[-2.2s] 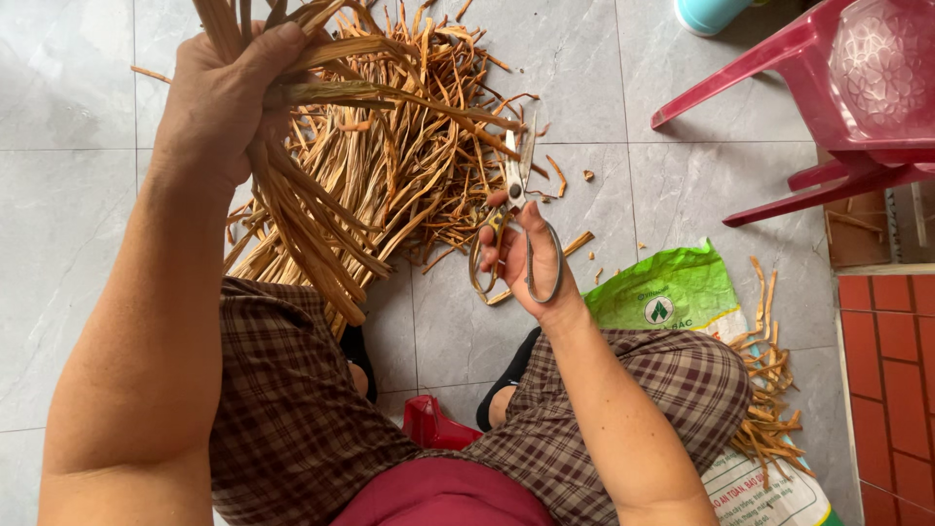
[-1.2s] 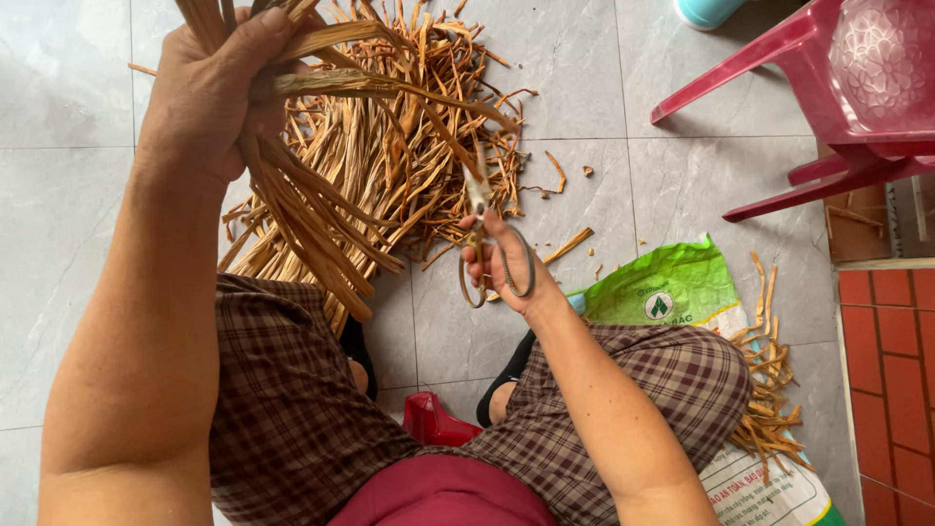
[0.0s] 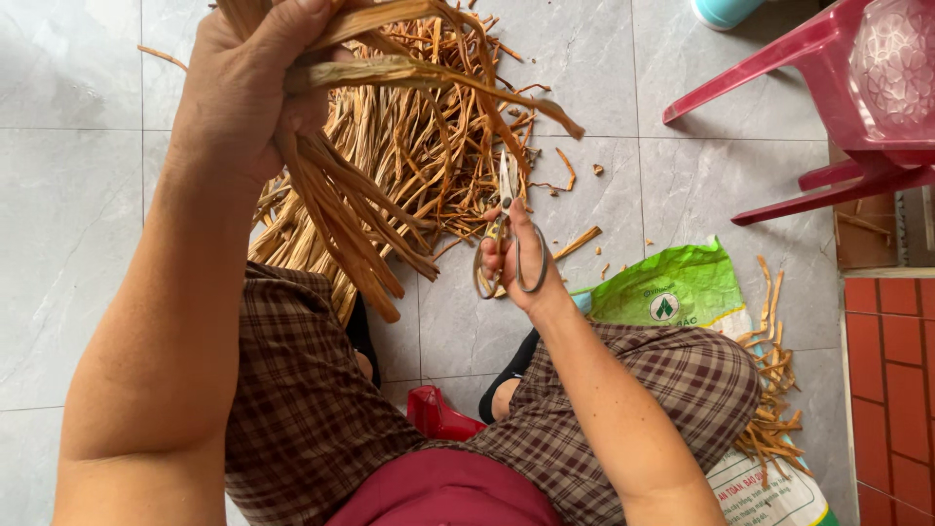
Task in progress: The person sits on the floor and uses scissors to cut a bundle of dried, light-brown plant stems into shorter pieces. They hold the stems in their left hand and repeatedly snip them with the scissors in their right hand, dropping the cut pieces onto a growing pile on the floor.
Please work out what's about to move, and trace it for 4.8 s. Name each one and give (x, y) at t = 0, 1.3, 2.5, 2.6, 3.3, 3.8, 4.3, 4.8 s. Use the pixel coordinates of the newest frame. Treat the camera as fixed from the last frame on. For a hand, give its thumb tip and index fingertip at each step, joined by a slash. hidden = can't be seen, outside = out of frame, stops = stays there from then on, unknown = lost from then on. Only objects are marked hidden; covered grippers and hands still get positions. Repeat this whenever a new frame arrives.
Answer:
metal scissors: (507, 212) (482, 223) (541, 196) (530, 199) (503, 173) (586, 167) (666, 187) (561, 184)
bundle of dried light-brown stems: (299, 117) (313, 129) (389, 185) (380, 165) (464, 130) (530, 192) (608, 181) (427, 114)
left hand: outside/(328, 21) (327, 7)/(341, 26) (436, 121)/(454, 150) (409, 78)/(430, 108) (442, 29)/(466, 71) (519, 131)/(505, 88) (557, 276)/(554, 250) (458, 96)/(452, 111)
right hand: (521, 203)/(488, 220) (505, 207)/(464, 228) (546, 182)/(521, 188) (531, 185)/(513, 192) (444, 220)/(484, 148) (537, 163)/(546, 139) (643, 146)/(647, 130) (541, 190)/(553, 169)

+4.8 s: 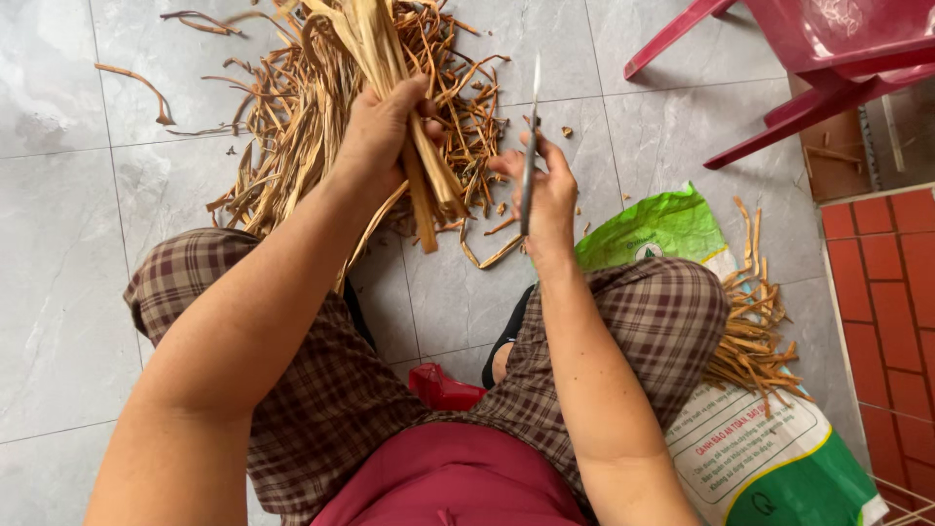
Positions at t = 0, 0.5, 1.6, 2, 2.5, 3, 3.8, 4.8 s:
metal scissors: (530, 149) (531, 155) (879, 328) (863, 412) (783, 378) (716, 350) (559, 128) (547, 105)
bundle of dried light-brown stems: (392, 95) (414, 93) (827, 289) (883, 384) (733, 342) hidden hidden hidden
bundle of dried light-brown stems: hidden hidden hidden hidden hidden (354, 170) (363, 190) (400, 112)
left hand: (419, 73)/(415, 89) (453, 89)/(439, 90) (435, 85)/(449, 98) (377, 70)/(387, 76) (408, 63)/(407, 65) (359, 210)/(339, 198) (358, 233)/(341, 236) (365, 4)/(380, 24)
right hand: (511, 156)/(522, 138) (530, 147)/(505, 146) (836, 290)/(843, 259) (814, 370)/(846, 385) (643, 324)/(644, 329) (699, 329)/(698, 337) (546, 123)/(538, 122) (503, 155)/(522, 105)

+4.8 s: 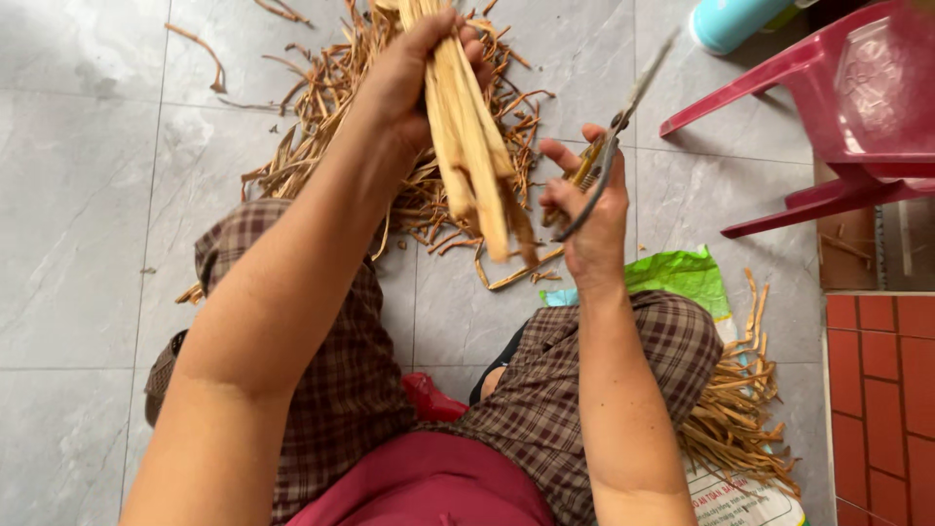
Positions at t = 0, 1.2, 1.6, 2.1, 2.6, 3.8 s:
metal scissors: (611, 139) (634, 142) (680, 122) (697, 112) (668, 111) (680, 166)
bundle of dried light-brown stems: (460, 117) (589, 125) (562, 158) (553, 157) (541, 152) (439, 88)
left hand: (451, 6)/(461, 27) (578, 213)/(582, 107) (570, 180)/(569, 192) (563, 179)/(574, 179) (554, 178)/(564, 179) (482, 105)/(484, 93)
right hand: (556, 178)/(584, 134) (580, 151)/(606, 109) (613, 147)/(664, 101) (614, 149)/(664, 113) (604, 155)/(648, 118) (644, 172)/(656, 146)

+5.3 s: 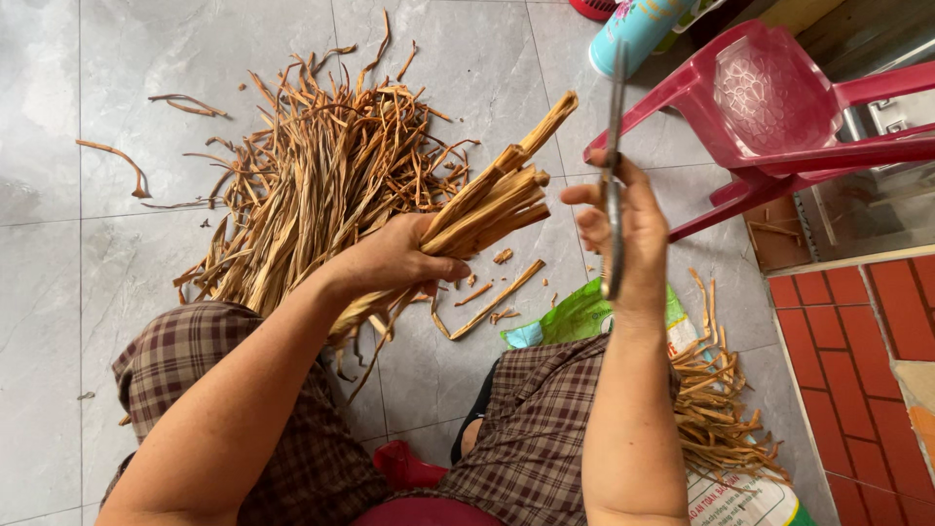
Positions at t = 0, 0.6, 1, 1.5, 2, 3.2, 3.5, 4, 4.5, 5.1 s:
metal scissors: (612, 175) (577, 237) (552, 237) (593, 211) (586, 239) (763, 210) (834, 290) (658, 308) (448, 349) (430, 355)
bundle of dried light-brown stems: (446, 234) (436, 246) (431, 243) (425, 244) (419, 237) (607, 225) (628, 219) (543, 271) (360, 206) (326, 172)
left hand: (467, 277)/(465, 260) (449, 281)/(454, 252) (448, 277)/(457, 241) (444, 278)/(452, 242) (445, 278)/(450, 246) (479, 278)/(471, 258) (403, 237)/(394, 189) (452, 201)/(534, 230) (341, 76)/(348, 85) (333, 68)/(337, 101)
right hand: (580, 209)/(594, 159) (567, 275)/(571, 216) (549, 276)/(559, 205) (553, 262)/(565, 193) (553, 255)/(565, 194) (700, 196)/(729, 173) (841, 225)/(832, 229) (540, 289)/(612, 246) (424, 358)/(412, 324) (456, 374)/(417, 341)

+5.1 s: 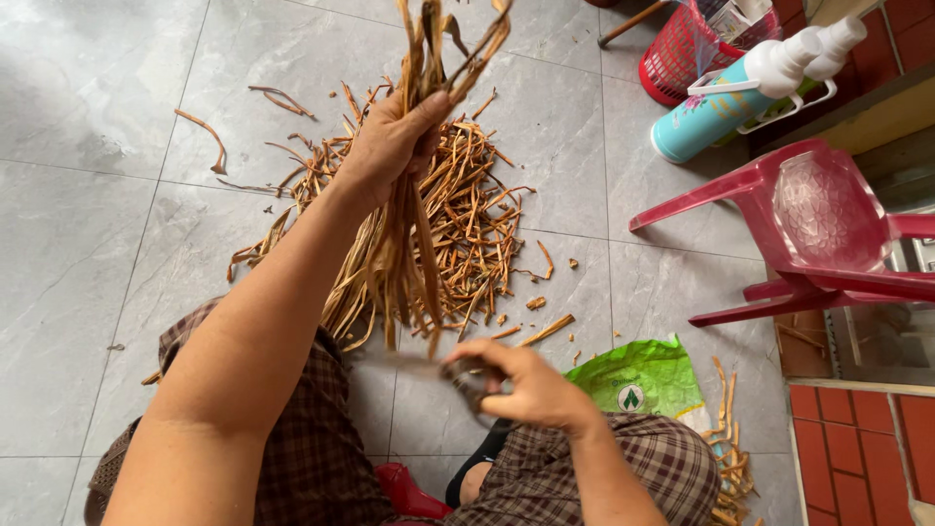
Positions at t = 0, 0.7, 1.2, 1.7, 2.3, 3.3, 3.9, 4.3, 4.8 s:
metal scissors: (460, 374) (582, 275) (595, 278) (583, 289) (582, 290) (592, 276) (567, 271) (607, 265) (605, 272)
bundle of dried light-brown stems: (409, 183) (451, 219) (452, 214) (430, 231) (429, 211) (359, 178) (371, 196) (372, 197) (401, 235)
left hand: (442, 94)/(436, 121) (504, 218)/(502, 220) (502, 210)/(476, 235) (483, 243)/(467, 251) (485, 204)/(475, 222) (386, 96)/(396, 121) (401, 142)/(392, 166) (399, 170)/(390, 194) (420, 248)/(402, 269)
right hand: (481, 399)/(451, 357) (557, 306)/(576, 259) (584, 308)/(580, 265) (572, 327)/(563, 283) (569, 319)/(566, 284) (605, 275)/(571, 269) (594, 276)/(542, 262) (611, 273)/(582, 259) (626, 297)/(576, 263)

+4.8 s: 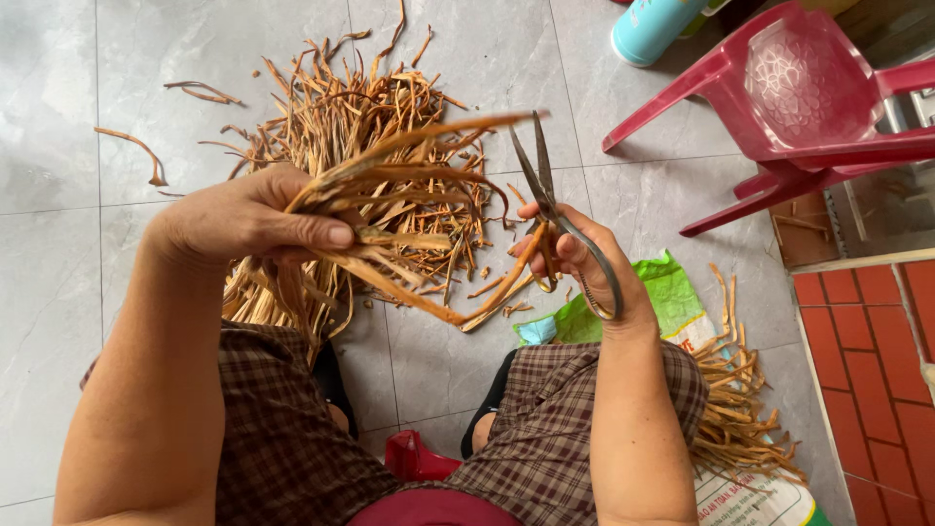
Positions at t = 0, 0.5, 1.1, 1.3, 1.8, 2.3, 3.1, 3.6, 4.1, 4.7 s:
metal scissors: (552, 219) (592, 200) (503, 230) (523, 222) (499, 231) (529, 210) (486, 236) (517, 219) (467, 207) (597, 196)
bundle of dried light-brown stems: (321, 226) (317, 217) (310, 224) (304, 220) (296, 222) (289, 208) (289, 208) (285, 200) (386, 179) (522, 221)
left hand: (343, 236)/(335, 261) (331, 226)/(322, 248) (324, 236)/(320, 252) (317, 232)/(302, 252) (308, 240)/(322, 250) (296, 221)/(285, 240) (290, 219)/(292, 235) (296, 201)/(292, 228) (376, 90)/(388, 125) (507, 271)/(494, 182)
right hand: (572, 242)/(526, 214) (595, 220)/(560, 204) (511, 246)/(480, 233) (526, 236)/(496, 225) (509, 227)/(473, 230) (531, 215)/(504, 210) (485, 247)/(458, 231) (510, 230)/(492, 221) (423, 270)/(442, 205) (545, 172)/(556, 157)

